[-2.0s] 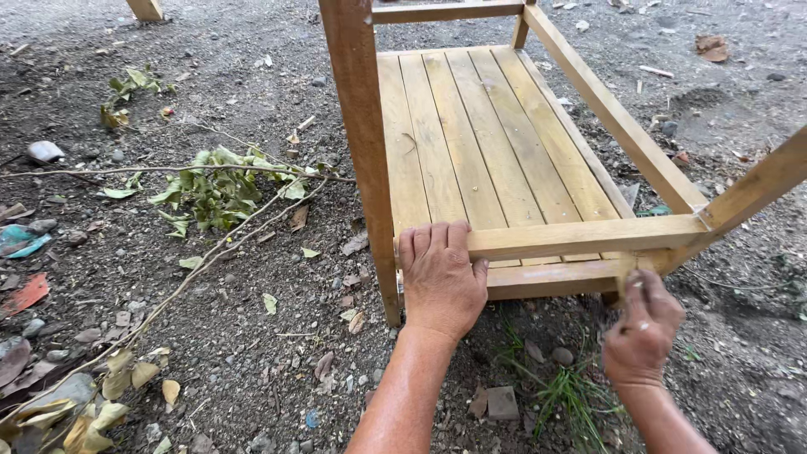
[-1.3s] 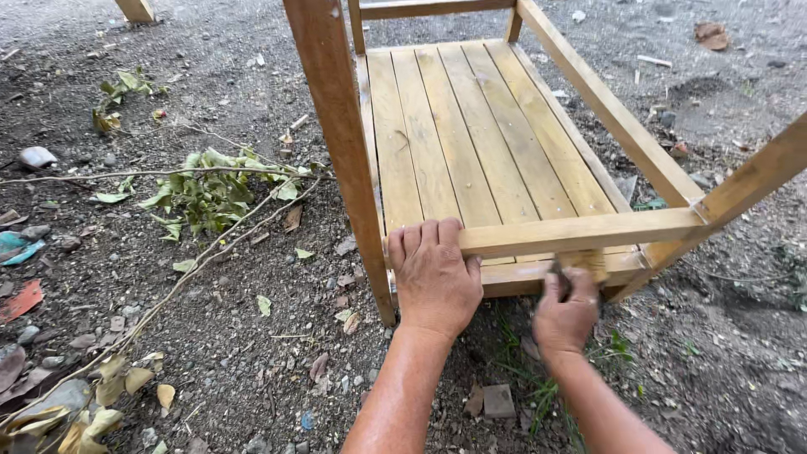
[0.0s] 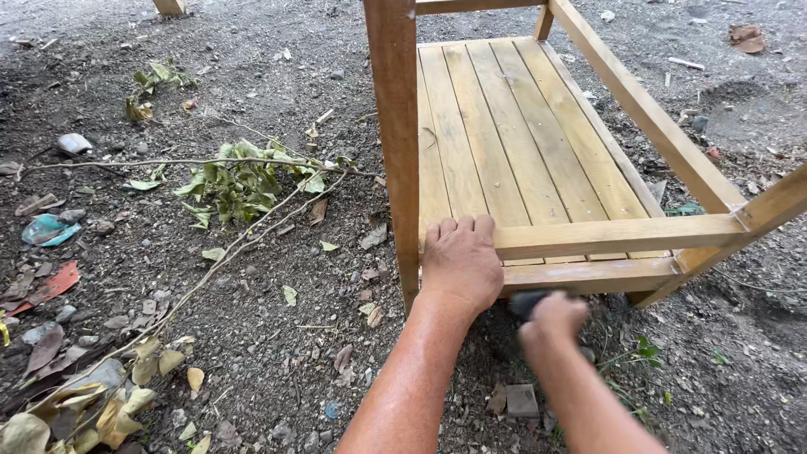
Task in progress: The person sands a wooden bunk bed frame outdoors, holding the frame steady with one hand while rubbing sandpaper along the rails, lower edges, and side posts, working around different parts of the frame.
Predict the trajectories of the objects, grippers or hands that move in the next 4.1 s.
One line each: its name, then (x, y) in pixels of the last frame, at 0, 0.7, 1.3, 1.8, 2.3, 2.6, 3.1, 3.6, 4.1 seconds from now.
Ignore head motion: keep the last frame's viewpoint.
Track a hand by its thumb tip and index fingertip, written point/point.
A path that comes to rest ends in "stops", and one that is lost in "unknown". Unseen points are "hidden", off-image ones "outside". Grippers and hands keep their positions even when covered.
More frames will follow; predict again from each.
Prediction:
folded sheet of sandpaper: (527, 303) (518, 301) (511, 300) (514, 301) (528, 298) (517, 301) (549, 299) (572, 301) (658, 302)
left hand: (485, 252)/(485, 234) (500, 256)/(485, 236) (500, 256)/(484, 238) (495, 257)/(481, 235) (503, 258)/(479, 237) (503, 259)/(473, 241) (529, 256)/(503, 236) (548, 256)/(526, 237) (545, 259)/(519, 241)
right hand: (555, 293)/(553, 289) (462, 289)/(453, 279) (541, 282)/(529, 272) (544, 289)/(537, 282) (555, 278)/(545, 274) (548, 284)/(541, 281) (583, 286)/(581, 284) (612, 287)/(629, 289) (672, 289)/(686, 294)

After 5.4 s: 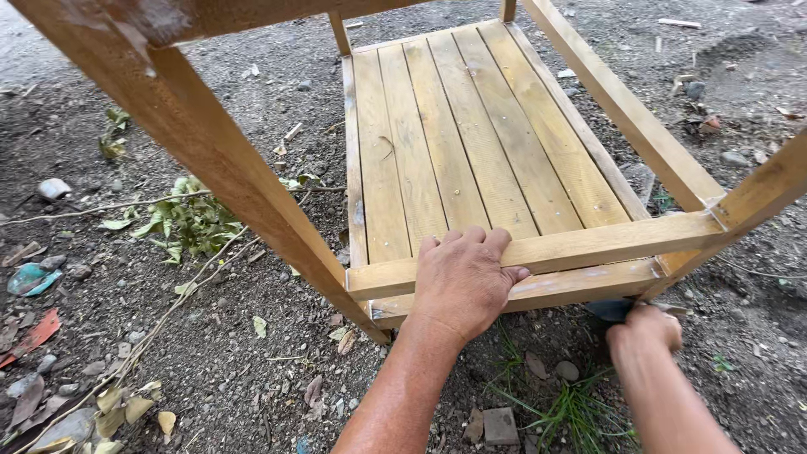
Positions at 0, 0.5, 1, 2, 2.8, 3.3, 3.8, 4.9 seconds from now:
folded sheet of sandpaper: (620, 309) (627, 307) (623, 311) (653, 271) (686, 260) (696, 241) (727, 209) (771, 133)
left hand: (530, 271)/(502, 252) (522, 270)/(495, 250) (592, 262)/(559, 244) (590, 264)/(558, 247) (591, 267)/(554, 253) (586, 250)/(557, 248) (589, 255)/(554, 249) (567, 266)/(546, 233)
right hand: (661, 304)/(654, 298) (645, 292)/(659, 285) (656, 297)/(661, 296) (697, 261)/(711, 263) (746, 238)/(760, 238) (752, 224)/(765, 215) (795, 180)/(804, 180) outside

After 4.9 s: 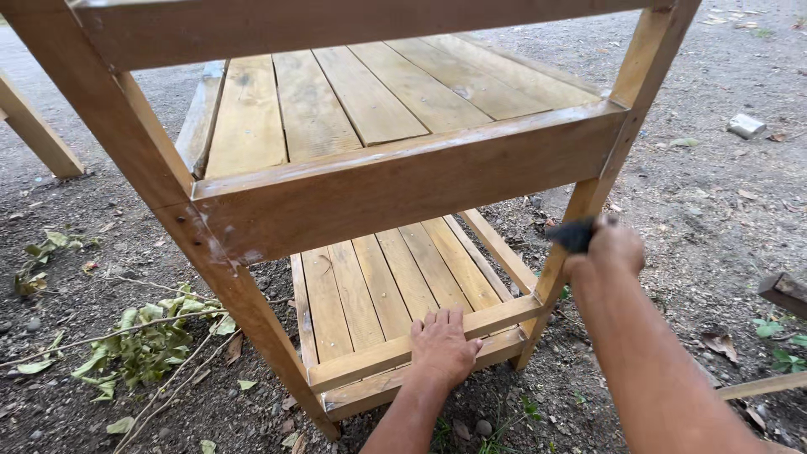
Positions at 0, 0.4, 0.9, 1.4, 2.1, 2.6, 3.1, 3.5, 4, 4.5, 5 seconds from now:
folded sheet of sandpaper: (575, 235) (597, 219) (569, 220) (600, 102) (597, 118) (588, 89) (606, 83) (625, 52) outside outside outside
left hand: (479, 342)/(459, 317) (585, 207)/(602, 171) (593, 85)/(616, 28) (576, 59)/outside (570, 25)/(542, 19) (565, 30)/(540, 23) (583, 24)/(549, 20) (584, 21)/(546, 19) (601, 25)/(561, 21) (568, 54)/(562, 23) (570, 59)/(557, 20)
right hand: (608, 213)/(608, 205) (597, 199)/(608, 196) (589, 196)/(591, 188) (606, 94)/(628, 82) (585, 108)/(594, 101) (569, 95)/(614, 37) (571, 136)/(585, 91) (575, 117)/(591, 66) (607, 48)/outside outside outside

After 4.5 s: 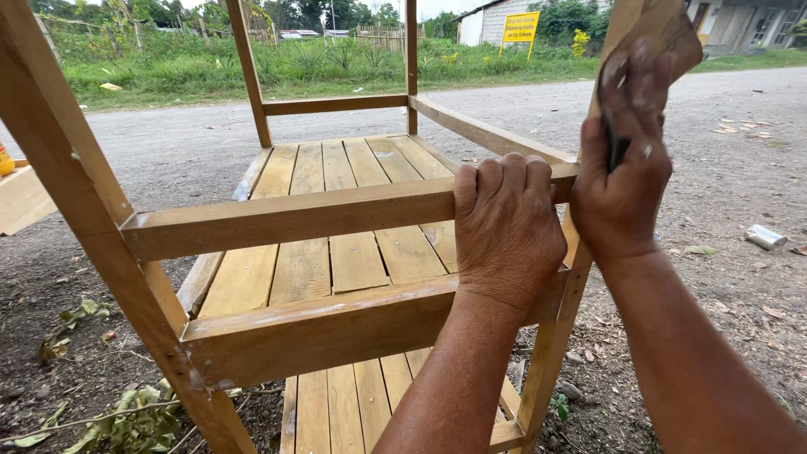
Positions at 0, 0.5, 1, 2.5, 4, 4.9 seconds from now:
folded sheet of sandpaper: (649, 63) (658, 28) (643, 82) outside outside hidden
left hand: (538, 199)/(532, 175) (541, 202)/(529, 170) (545, 199)/(531, 185) (575, 171)/(529, 207) (588, 189)/(532, 228) (588, 193)/(534, 223)
right hand: (593, 128)/(597, 85) (592, 96)/(608, 46) (583, 138)/(592, 90) (606, 78)/(619, 18) outside unknown

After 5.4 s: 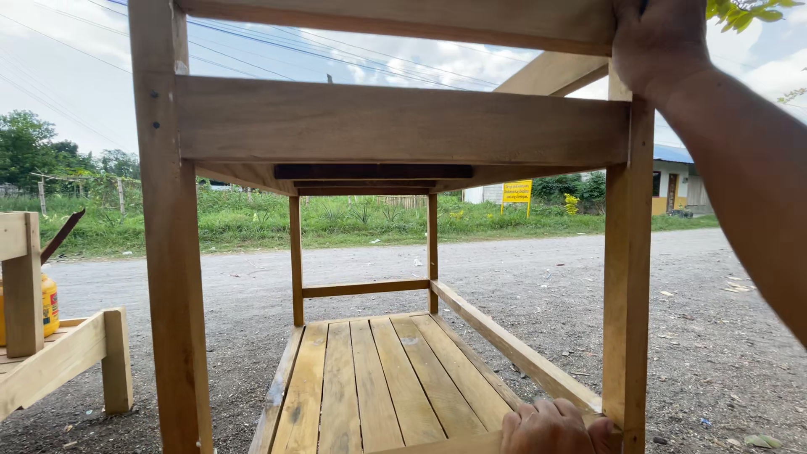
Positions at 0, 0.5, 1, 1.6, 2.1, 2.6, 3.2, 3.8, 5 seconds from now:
folded sheet of sandpaper: hidden (623, 42) (628, 40) (633, 56) (637, 204) (598, 272) (626, 213) (610, 344) (599, 255)
left hand: (610, 409)/(561, 436) (593, 390)/(563, 394) (595, 147)/(564, 93) (539, 168)/(552, 93) (553, 166)/(551, 104) (577, 159)/(565, 96) (592, 181)/(580, 116) (634, 203)/(592, 164) (599, 291)/(564, 269)

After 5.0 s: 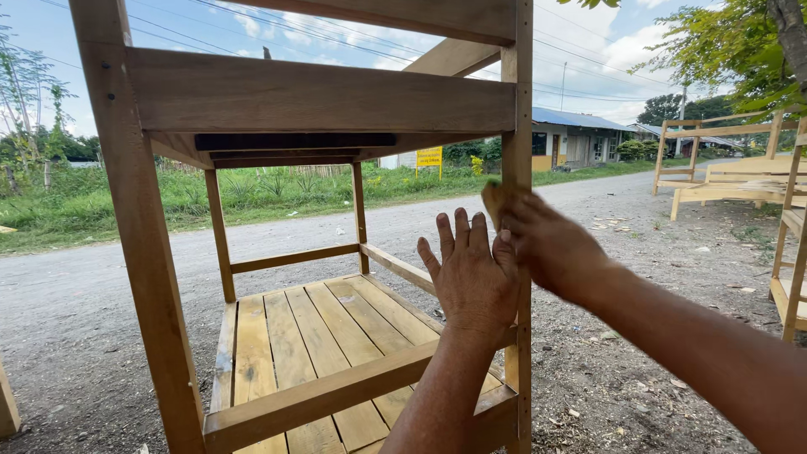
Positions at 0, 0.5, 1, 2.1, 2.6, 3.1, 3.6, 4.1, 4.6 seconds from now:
folded sheet of sandpaper: (501, 206) (506, 263) (506, 231) (501, 249) (509, 222) (507, 213) (515, 277) (517, 282) (518, 219)
left hand: (502, 233)/(475, 219) (486, 262)/(465, 246) (488, 276)/(470, 256) (489, 279)/(471, 261) (486, 276)/(472, 261) (485, 275)/(470, 262) (489, 272)/(475, 262) (491, 275)/(481, 265) (491, 273)/(481, 266)
right hand: (523, 261)/(513, 248) (519, 295)/(499, 274) (516, 257)/(499, 234) (530, 281)/(511, 266) (539, 268)/(512, 254) (525, 283)/(522, 254) (556, 287)/(507, 281) (541, 295)/(505, 279) (546, 251)/(522, 230)

